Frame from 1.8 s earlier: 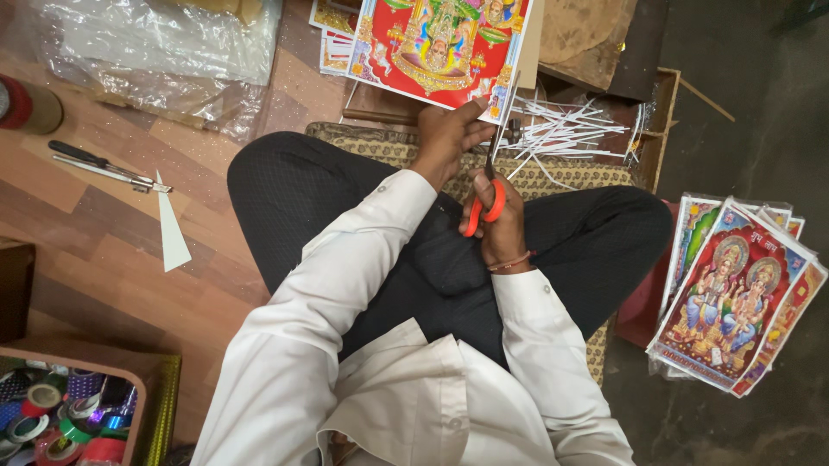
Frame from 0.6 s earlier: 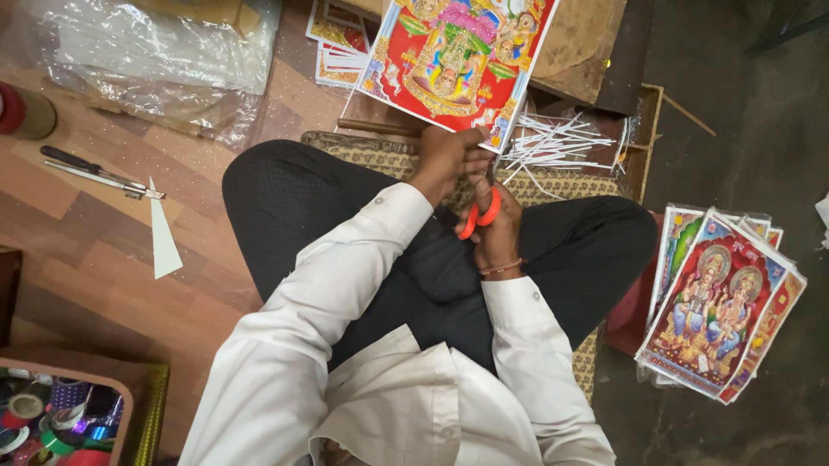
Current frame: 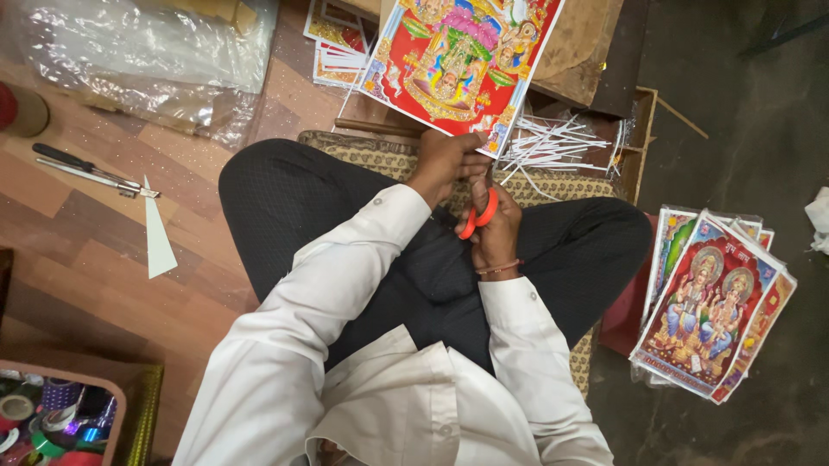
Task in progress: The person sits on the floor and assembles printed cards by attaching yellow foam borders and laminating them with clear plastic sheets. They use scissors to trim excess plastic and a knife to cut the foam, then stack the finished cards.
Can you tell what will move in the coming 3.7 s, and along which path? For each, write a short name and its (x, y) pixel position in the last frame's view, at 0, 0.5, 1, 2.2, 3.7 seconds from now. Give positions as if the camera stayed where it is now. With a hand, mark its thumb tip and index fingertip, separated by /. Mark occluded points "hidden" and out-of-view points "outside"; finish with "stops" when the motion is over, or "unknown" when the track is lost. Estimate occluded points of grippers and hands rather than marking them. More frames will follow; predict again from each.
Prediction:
red printed deity card: (459, 54) (468, 67) (475, 78) (476, 86) (466, 100)
orange-handled scissors: (484, 197) (492, 200) (500, 195) (511, 188) (525, 175)
left hand: (481, 138)/(482, 137) (482, 153)/(480, 149) (484, 167)/(482, 162) (482, 178)/(479, 170) (465, 194)/(461, 178)
right hand: (481, 182)/(471, 190) (504, 171)/(486, 188) (518, 165)/(497, 176) (526, 154)/(503, 166) (538, 143)/(520, 156)

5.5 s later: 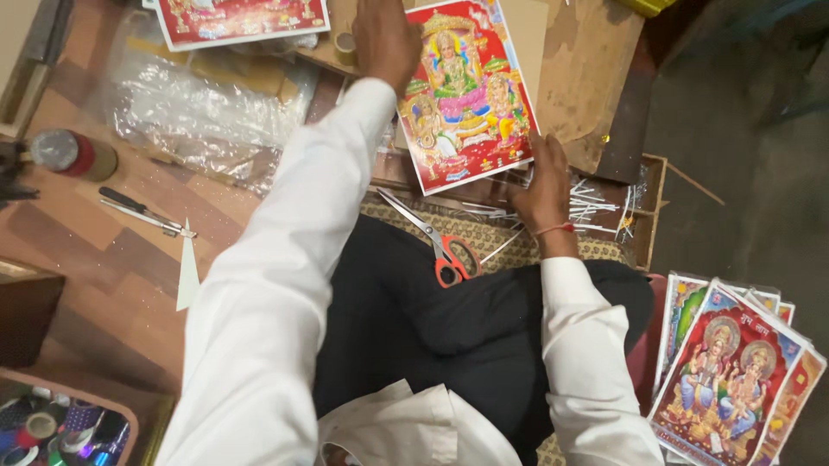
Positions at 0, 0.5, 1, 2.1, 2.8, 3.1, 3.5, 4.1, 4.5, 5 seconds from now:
red printed deity card: (462, 91) (459, 89) (481, 74) (475, 70) (474, 73) (473, 73) (473, 73) (473, 77) (473, 89) (476, 75)
left hand: (414, 28)/outside (415, 156)/(421, 119) (419, 152)/(425, 104) (424, 154)/(418, 121) (416, 129)/(397, 109) (410, 123)/(399, 121) (410, 124)/(406, 123) (410, 125)/(398, 118) (409, 152)/(400, 134) (409, 141)/(401, 125)
right hand: (506, 188)/(532, 133) (505, 176)/(518, 148) (502, 170)/(518, 150) (501, 168)/(523, 143) (522, 152)/(533, 148) (519, 156)/(517, 157) (521, 155)/(519, 158) (521, 155)/(520, 157) (508, 172)/(524, 157) (517, 170)/(530, 151)

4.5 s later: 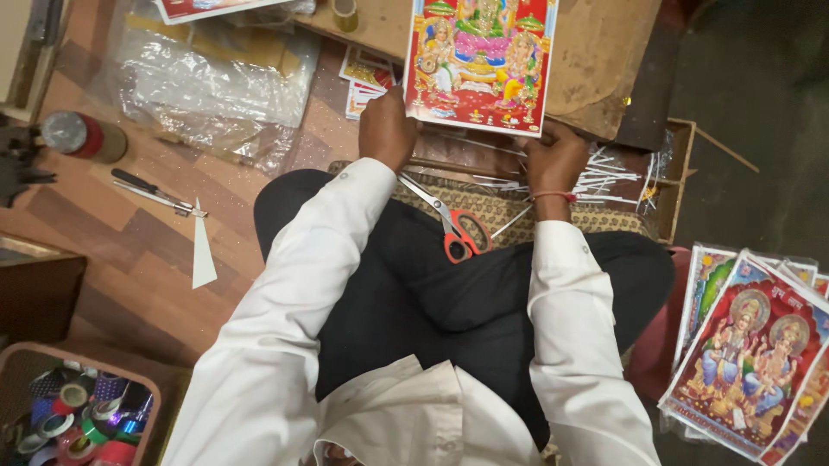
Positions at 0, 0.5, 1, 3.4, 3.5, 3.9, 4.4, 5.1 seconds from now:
left hand: (415, 122)/(406, 103) (416, 110)/(406, 94) (195, 129)/(170, 125) unknown
right hand: (520, 140)/(537, 124) (531, 138)/(544, 117) (466, 197)/(472, 188) (419, 206)/(426, 208) (419, 206)/(425, 208) (416, 203)/(424, 204) (421, 195)/(429, 196) (622, 231)/(669, 193)

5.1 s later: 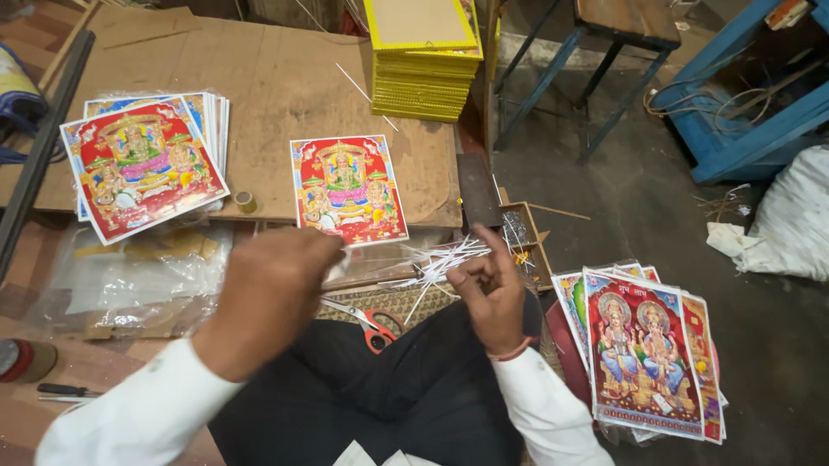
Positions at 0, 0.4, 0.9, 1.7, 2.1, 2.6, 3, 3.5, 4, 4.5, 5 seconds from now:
clear plastic sheet: (395, 265) (399, 248) (363, 225) (349, 190) (350, 205) (351, 206) (349, 207) (352, 208) (350, 204) stops
left hand: (315, 263)/(334, 250) (344, 276)/(351, 267) (281, 235)/(278, 231) (300, 203)/(289, 186) (301, 240)/(298, 230) (308, 253)/(297, 237) (311, 260)/(309, 243) (313, 261)/(310, 252) stops
right hand: (455, 275)/(471, 242) (453, 265)/(450, 258) (452, 223)/(448, 221) (421, 197)/(426, 176) (408, 228)/(412, 217) (405, 236)/(414, 221) (400, 251)/(403, 227) stops

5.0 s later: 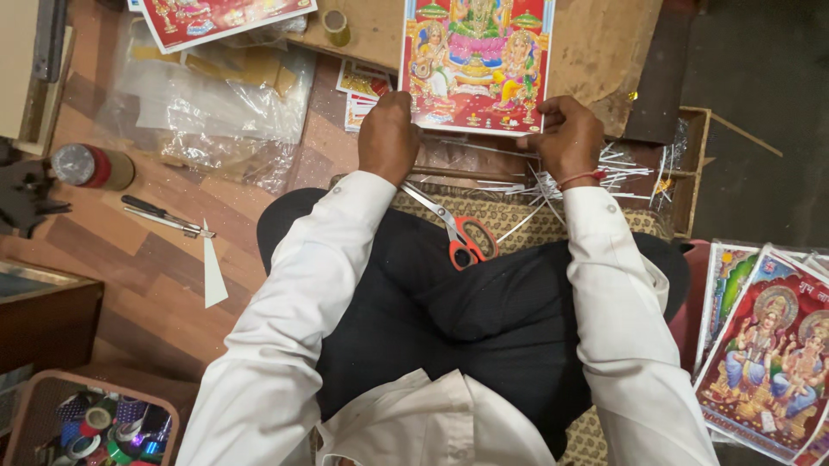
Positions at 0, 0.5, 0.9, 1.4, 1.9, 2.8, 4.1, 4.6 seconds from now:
red printed deity card: (475, 49) (477, 57) (481, 55) (479, 51) (479, 49) (479, 50) (487, 49) (487, 71)
roll of yellow dotted tape: (337, 27) (337, 27) (337, 27) (337, 27) (337, 27) (337, 27) (337, 27) (479, 167)
left hand: (410, 124)/(407, 113) (411, 126)/(395, 67) (421, 132)/(405, 68) (420, 127)/(417, 114) (421, 130)/(416, 113) (419, 126)/(415, 113) (346, 34)/(345, 15) (463, 175)/(464, 162)
right hand: (522, 143)/(540, 112) (531, 141)/(547, 113) (542, 135)/(556, 112) (541, 139)/(551, 113) (542, 138)/(552, 111) (500, 144)/(512, 109) (486, 134)/(499, 105) (525, 153)/(497, 150)

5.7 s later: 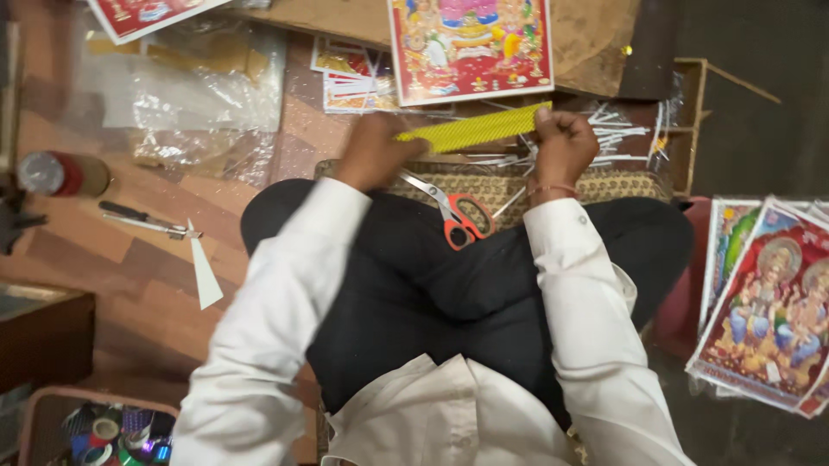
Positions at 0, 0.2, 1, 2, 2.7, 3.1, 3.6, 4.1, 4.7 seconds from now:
red printed deity card: (470, 32) (470, 32) (470, 32) (470, 32) (470, 32) (464, 38) outside outside outside
roll of yellow dotted tape: (404, 140) (382, 132) (387, 122) (391, 121) (391, 119) (390, 122) (370, 113) stops
left hand: (426, 147)/(411, 146) (399, 138)/(372, 146) (404, 113)/(395, 115) (406, 112)/(395, 111) (406, 109)/(395, 111) (400, 111)/(396, 111) (379, 103)/(374, 92) (380, 101)/(377, 91) (386, 100)/(380, 91)
right hand: (535, 113)/(541, 119) (537, 107)/(543, 114) (552, 96)/(552, 105) (552, 92)/(556, 103) (552, 89)/(554, 102) (552, 88)/(566, 84) (539, 78)/(549, 73) (408, 141)/(405, 88) (501, 89)/(509, 83)

